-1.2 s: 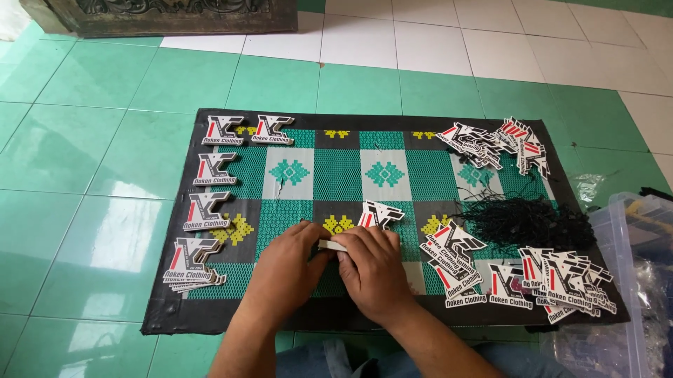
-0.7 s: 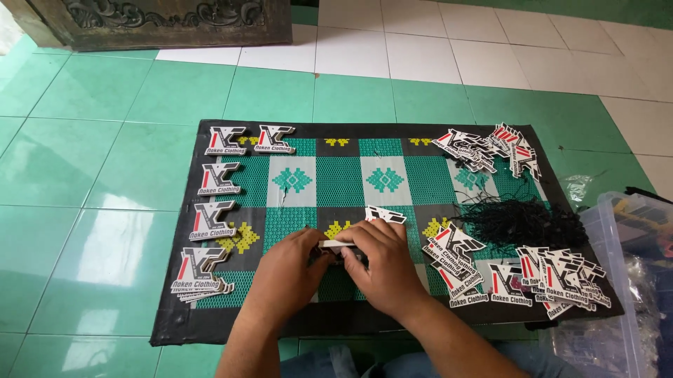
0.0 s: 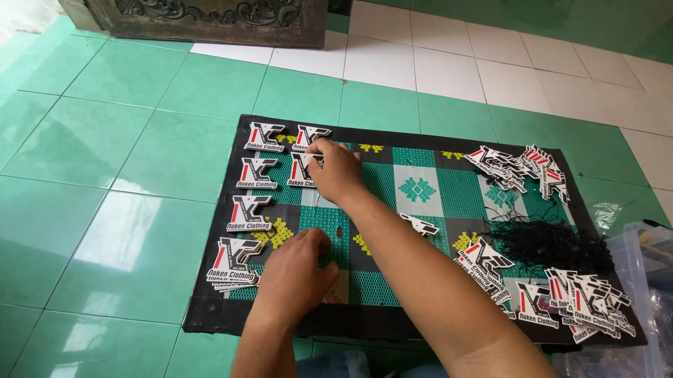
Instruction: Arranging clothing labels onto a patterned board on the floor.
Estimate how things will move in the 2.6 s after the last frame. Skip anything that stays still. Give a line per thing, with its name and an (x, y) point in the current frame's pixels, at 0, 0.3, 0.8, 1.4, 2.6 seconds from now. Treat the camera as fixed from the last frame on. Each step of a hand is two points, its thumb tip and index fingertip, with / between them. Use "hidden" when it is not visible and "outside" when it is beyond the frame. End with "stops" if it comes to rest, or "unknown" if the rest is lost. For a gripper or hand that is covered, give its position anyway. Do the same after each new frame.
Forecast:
left hand: (329, 266)/(327, 252) (328, 265)/(326, 252) (328, 265)/(331, 250) (334, 265)/(329, 251) (405, 257)/(389, 217)
right hand: (312, 158)/(308, 156) (310, 160)/(308, 156) (307, 165)/(307, 161) (322, 179)/(322, 177) (401, 253)/(417, 209)

